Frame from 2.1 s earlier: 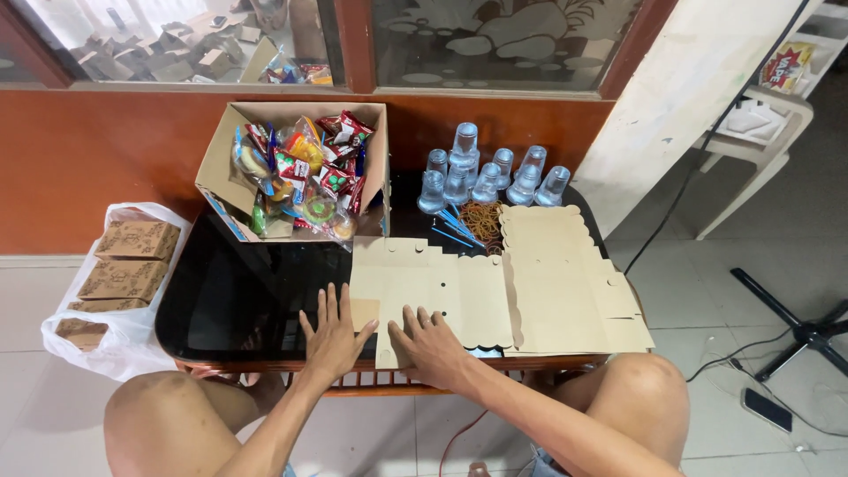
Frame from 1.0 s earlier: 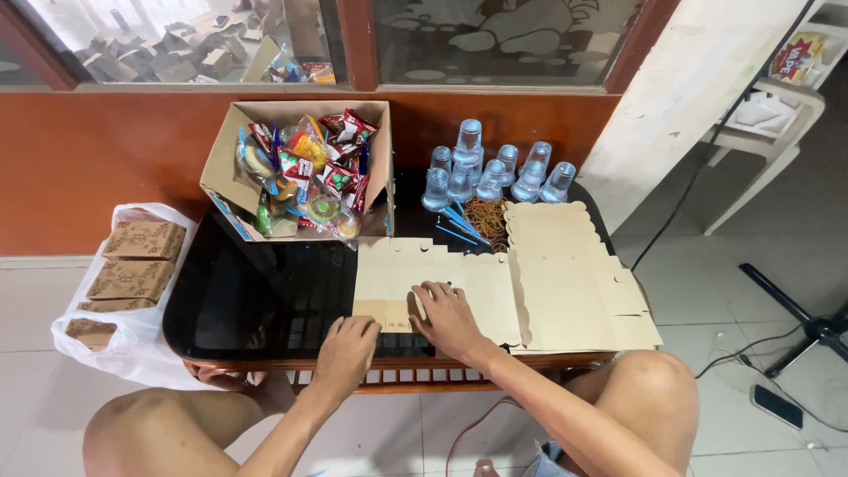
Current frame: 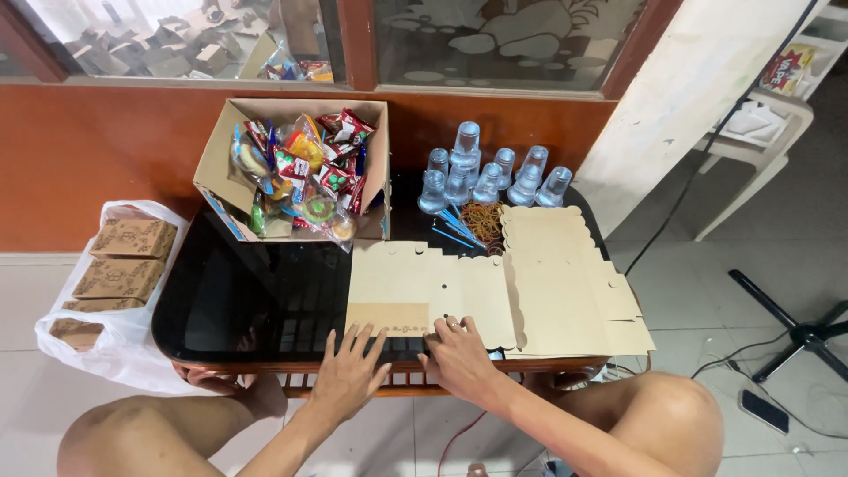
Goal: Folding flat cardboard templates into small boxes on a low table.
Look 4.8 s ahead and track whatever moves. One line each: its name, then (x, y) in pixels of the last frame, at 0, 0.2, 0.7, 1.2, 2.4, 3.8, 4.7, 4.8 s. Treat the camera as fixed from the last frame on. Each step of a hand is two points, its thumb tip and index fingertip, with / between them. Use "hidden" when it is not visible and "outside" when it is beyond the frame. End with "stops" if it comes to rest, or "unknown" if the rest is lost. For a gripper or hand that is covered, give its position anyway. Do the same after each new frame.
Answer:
scalloped cardboard box template: (432, 295) (423, 301) (419, 304) (411, 310) stops
left hand: (389, 366)/(385, 330) (384, 364)/(374, 338) (390, 367)/(377, 339) (381, 367)/(369, 343) (430, 401)/(421, 346) (438, 386)/(441, 339) (434, 404)/(454, 345) (434, 404)/(454, 343)
right hand: (419, 353)/(433, 345) (429, 376)/(426, 330) (435, 340)/(440, 338) (428, 340)/(427, 337) (427, 335)/(428, 339) (471, 344)/(467, 337) (470, 379)/(467, 351) (474, 378)/(472, 350)

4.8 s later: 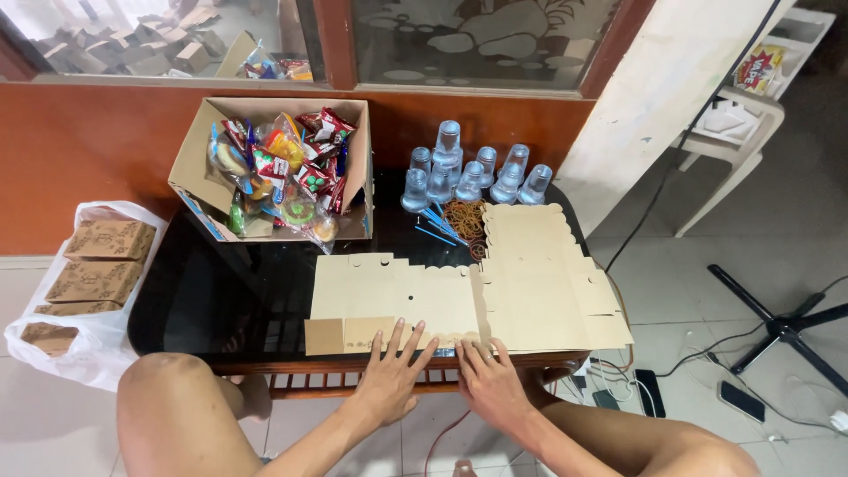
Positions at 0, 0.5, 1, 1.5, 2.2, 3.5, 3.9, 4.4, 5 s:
scalloped cardboard box template: (396, 303) (393, 304) (393, 306) (392, 306) (392, 304) (393, 305) (392, 312) (398, 346) (395, 343)
left hand: (418, 399)/(437, 338) (422, 396)/(433, 339) (421, 406)/(432, 340) (420, 408)/(433, 340) (424, 418)/(434, 338) (340, 351)/(342, 330) (368, 367)/(369, 360) (441, 390)/(443, 390) (404, 384)/(416, 333)
right hand: (458, 373)/(456, 344) (490, 363)/(477, 346) (480, 339)/(479, 328) (470, 356)/(480, 358) (476, 356)/(474, 347) (447, 340)/(438, 337) (458, 313)/(453, 316) (450, 291)/(442, 301) (426, 285)/(412, 279)

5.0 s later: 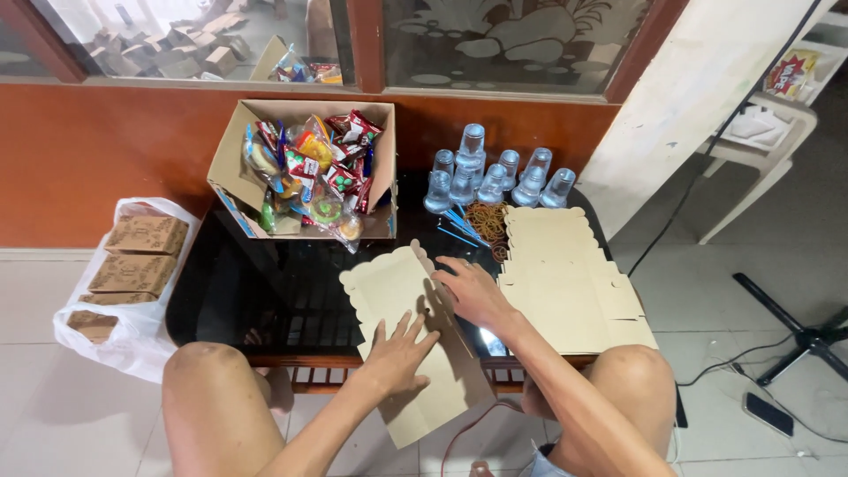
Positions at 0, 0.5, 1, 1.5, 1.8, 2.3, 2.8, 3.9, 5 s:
scalloped cardboard box template: (416, 342) (408, 339) (385, 327) (377, 322) (381, 311) (390, 302) stops
left hand: (425, 382)/(437, 333) (435, 369)/(408, 351) (422, 339)/(406, 299) (415, 340)/(387, 304) (420, 327)/(391, 289) (442, 341)/(419, 305) (432, 375)/(425, 316) (441, 375)/(441, 328) (420, 369)/(444, 326)
right hand: (448, 286)/(434, 280) (433, 307)/(423, 291) (433, 328)/(432, 310) (424, 377)/(420, 340) (453, 389)/(429, 329) (461, 353)/(448, 336) (459, 318)/(457, 295) (447, 362)/(449, 329) (457, 366)/(471, 330)

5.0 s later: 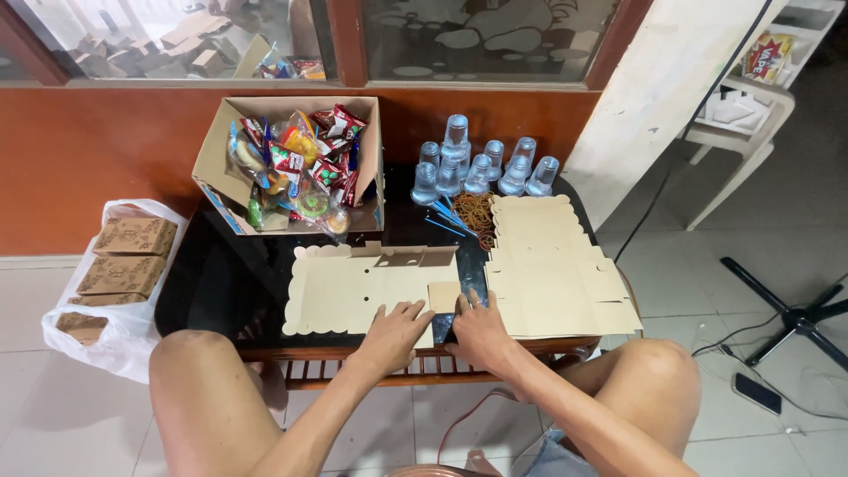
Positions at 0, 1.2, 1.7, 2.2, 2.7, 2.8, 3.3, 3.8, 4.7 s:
scalloped cardboard box template: (378, 291) (378, 286) (379, 286) (381, 285) (380, 284) (380, 284) (391, 287) (392, 288) (400, 285)
left hand: (410, 354)/(432, 312) (423, 325)/(425, 312) (425, 329)/(427, 312) (417, 334)/(408, 313) (403, 340)/(391, 314) (401, 341)/(386, 314) (383, 351)/(386, 305) (383, 321)/(384, 297) (400, 324)/(403, 316)
right hand: (447, 350)/(459, 315) (438, 356)/(432, 312) (439, 354)/(435, 311) (440, 354)/(435, 311) (439, 355)/(434, 311) (439, 355)/(434, 312) (442, 355)/(437, 311) (429, 368)/(405, 317) (423, 358)/(408, 315)

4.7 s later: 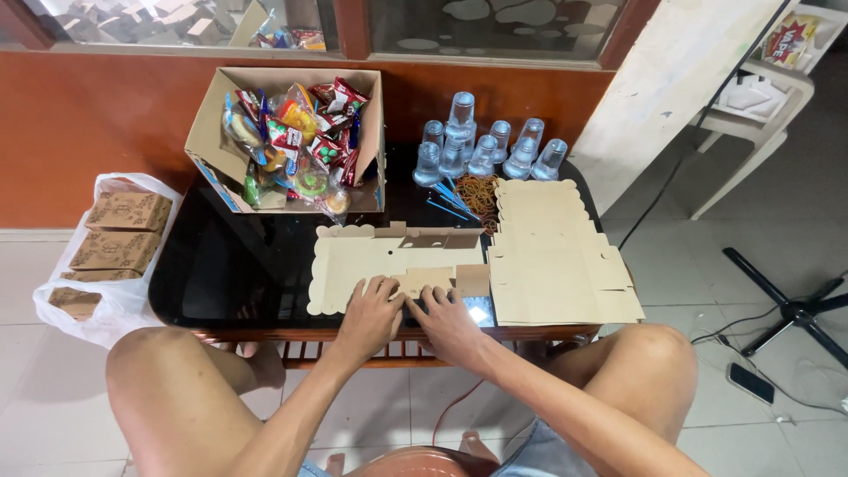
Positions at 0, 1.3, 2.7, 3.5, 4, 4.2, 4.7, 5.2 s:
left hand: (399, 309)/(402, 301) (379, 334)/(374, 288) (358, 295)/(337, 270) (324, 289)/(299, 271) (317, 287)/(302, 290) (315, 287)/(297, 275) (334, 295)/(310, 275) (330, 292)/(314, 277)
right hand: (422, 343)/(408, 299) (430, 340)/(411, 294) (411, 359)/(391, 302) (418, 356)/(392, 302) stops

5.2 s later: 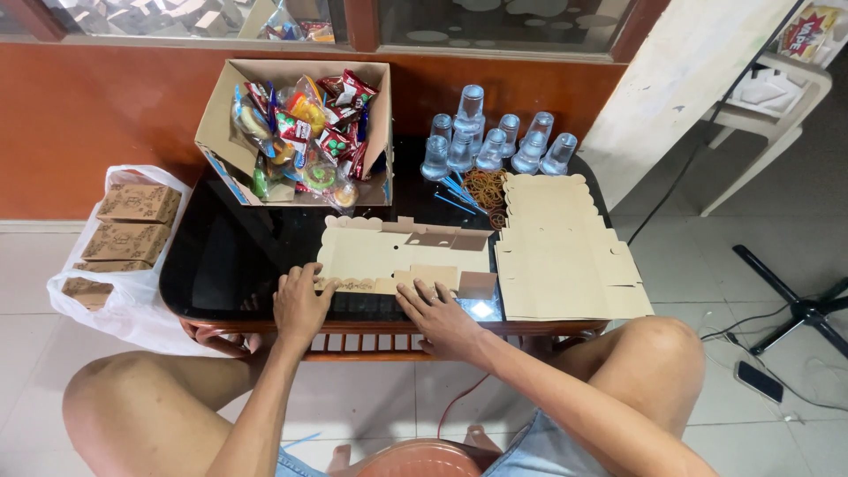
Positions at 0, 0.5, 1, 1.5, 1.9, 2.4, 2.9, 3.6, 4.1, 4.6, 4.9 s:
scalloped cardboard box template: (407, 257) (407, 259) (405, 260) (400, 272) (402, 285) (422, 243) (418, 232) (428, 230) (430, 234) stops
left hand: (336, 285)/(320, 269) (332, 281)/(320, 276) (324, 300)/(330, 296) (315, 292)/(319, 288) (310, 273)/(314, 264) (376, 178)/(382, 172) (393, 262)/(396, 243) (392, 276)/(382, 261) (385, 265)/(377, 266) (380, 262)/(385, 258) (380, 264)/(391, 261)
right hand: (425, 345)/(397, 294) (414, 334)/(396, 287) (462, 243)/(462, 215) (463, 256)/(464, 255) (485, 288)/(486, 288) (479, 280)/(479, 242) (461, 270)/(470, 233) (415, 319)/(404, 271) (388, 321)/(403, 277) (385, 310)/(406, 291) (387, 311)/(407, 301)

